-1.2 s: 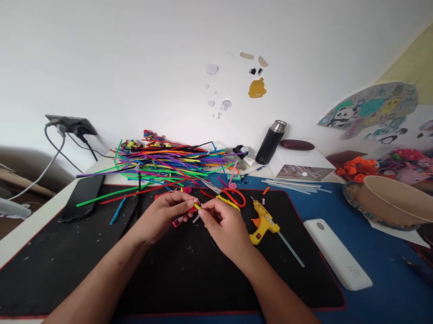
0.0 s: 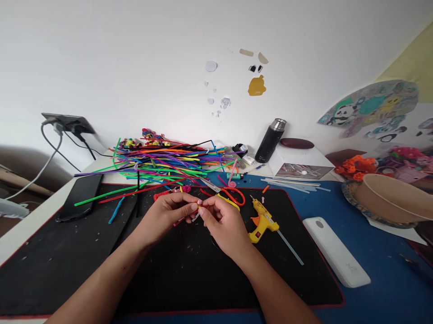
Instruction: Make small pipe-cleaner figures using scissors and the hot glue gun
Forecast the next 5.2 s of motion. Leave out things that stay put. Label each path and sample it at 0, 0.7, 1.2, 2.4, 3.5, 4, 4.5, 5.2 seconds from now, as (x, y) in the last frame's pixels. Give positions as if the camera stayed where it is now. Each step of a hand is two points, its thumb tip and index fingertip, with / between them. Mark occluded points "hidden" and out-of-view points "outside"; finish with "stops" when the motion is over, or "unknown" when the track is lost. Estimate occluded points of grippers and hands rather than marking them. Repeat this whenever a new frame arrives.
yellow pipe cleaner: (199, 205) (200, 206) (197, 207) (192, 212) stops
small red and pink pipe-cleaner figure piece: (199, 202) (200, 204) (197, 204) (188, 215) stops
left hand: (200, 205)/(201, 204) (201, 207)/(202, 208) (197, 206)/(197, 206) (192, 210)/(192, 210) stops
right hand: (199, 209)/(200, 211) (201, 210)/(201, 212) (197, 211)/(198, 213) (195, 214)/(198, 220) (193, 217)/(197, 218) (193, 216)/(197, 219) stops

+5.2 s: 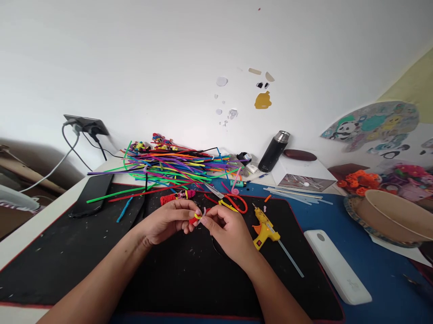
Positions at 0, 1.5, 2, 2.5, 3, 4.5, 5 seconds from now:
yellow pipe cleaner: (198, 216) (198, 216) (197, 217) (196, 220) (202, 215) (206, 208) (206, 208)
small red and pink pipe-cleaner figure piece: (194, 219) (195, 218) (194, 221) (194, 226) (200, 221) (208, 205) (207, 205)
left hand: (198, 215)/(200, 214) (198, 215)/(206, 205) (196, 217)/(207, 204) (197, 221)/(210, 207) (203, 215)/(206, 210) (208, 212)/(206, 207) (208, 211)/(205, 208)
right hand: (201, 218)/(203, 223) (200, 218)/(200, 220) (200, 219)/(201, 220) (197, 223)/(196, 219) (203, 216)/(202, 217) (205, 210)/(206, 218) (206, 209)/(206, 218)

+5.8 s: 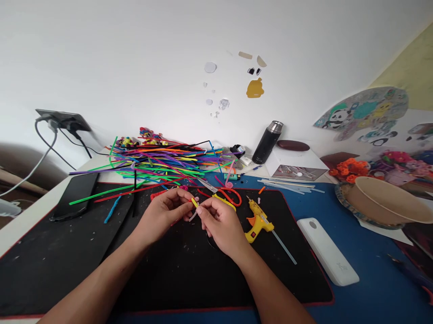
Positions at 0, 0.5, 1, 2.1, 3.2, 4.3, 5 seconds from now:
yellow pipe cleaner: (196, 203) (195, 205) (192, 207) (191, 212) (198, 204) stops
small red and pink pipe-cleaner figure piece: (196, 199) (195, 202) (189, 213) (189, 217) (183, 188) (197, 200) (196, 200)
left hand: (197, 203)/(194, 201) (195, 206)/(193, 202) (192, 209)/(193, 206) (192, 213)/(194, 217) (186, 190)/(174, 212) (194, 206)/(198, 197) (194, 207)/(198, 202)

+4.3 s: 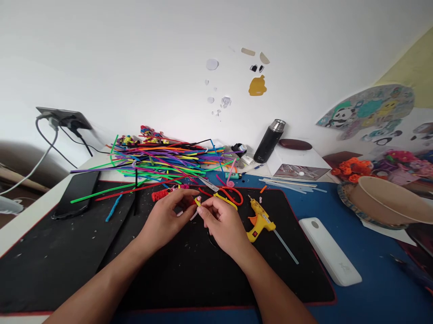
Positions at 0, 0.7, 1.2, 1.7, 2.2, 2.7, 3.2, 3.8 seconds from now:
small red and pink pipe-cleaner figure piece: (198, 199) (198, 199) (198, 199) (198, 200) (198, 202) (196, 208) (193, 212) (193, 212)
left hand: (196, 205)/(199, 196) (196, 206)/(199, 201) (196, 206)/(199, 200) (202, 207)/(201, 202) (198, 203)/(200, 203) (198, 205)/(198, 206) stops

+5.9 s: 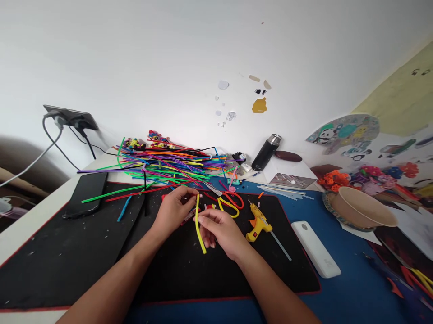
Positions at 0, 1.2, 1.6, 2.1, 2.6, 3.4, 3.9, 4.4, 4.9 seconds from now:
red and yellow handled scissors: (224, 198) (221, 197) (221, 198) (222, 207) (228, 211) (227, 245) (227, 240) (223, 235) (221, 234)
yellow pipe cleaner: (198, 226) (194, 225) (194, 224) (189, 218) (189, 224) (183, 225) (183, 226) (184, 227) (187, 226)
small red and pink pipe-cleaner figure piece: (199, 195) (198, 194) (197, 193) (193, 189) (196, 192) stops
left hand: (198, 196)/(198, 196) (199, 194)/(198, 194) (198, 192)/(197, 193) (193, 189)/(193, 190) (196, 192)/(196, 191) stops
right hand: (197, 216)/(196, 222) (233, 207)/(227, 198) (233, 209)/(225, 197) (220, 211)/(220, 204) (225, 220)/(224, 212) (241, 243)/(212, 236) (231, 243)/(210, 236) (221, 232)/(207, 231) (221, 229)/(206, 229)

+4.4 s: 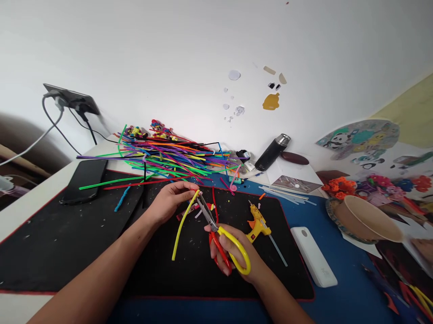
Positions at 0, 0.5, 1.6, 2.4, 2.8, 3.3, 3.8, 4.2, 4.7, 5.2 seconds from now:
yellow pipe cleaner: (181, 224) (184, 223) (182, 225) (182, 227) (182, 228) (184, 228) (185, 229) (189, 228) (192, 229) (194, 228)
right hand: (220, 234)/(205, 230) (220, 230)/(203, 228) (218, 225)/(201, 226) (218, 226)/(201, 228) (218, 226)/(200, 228) (219, 226)/(201, 229) (217, 228)/(200, 230) (214, 231)/(200, 232) (212, 233)/(200, 235) (210, 235)/(199, 235)

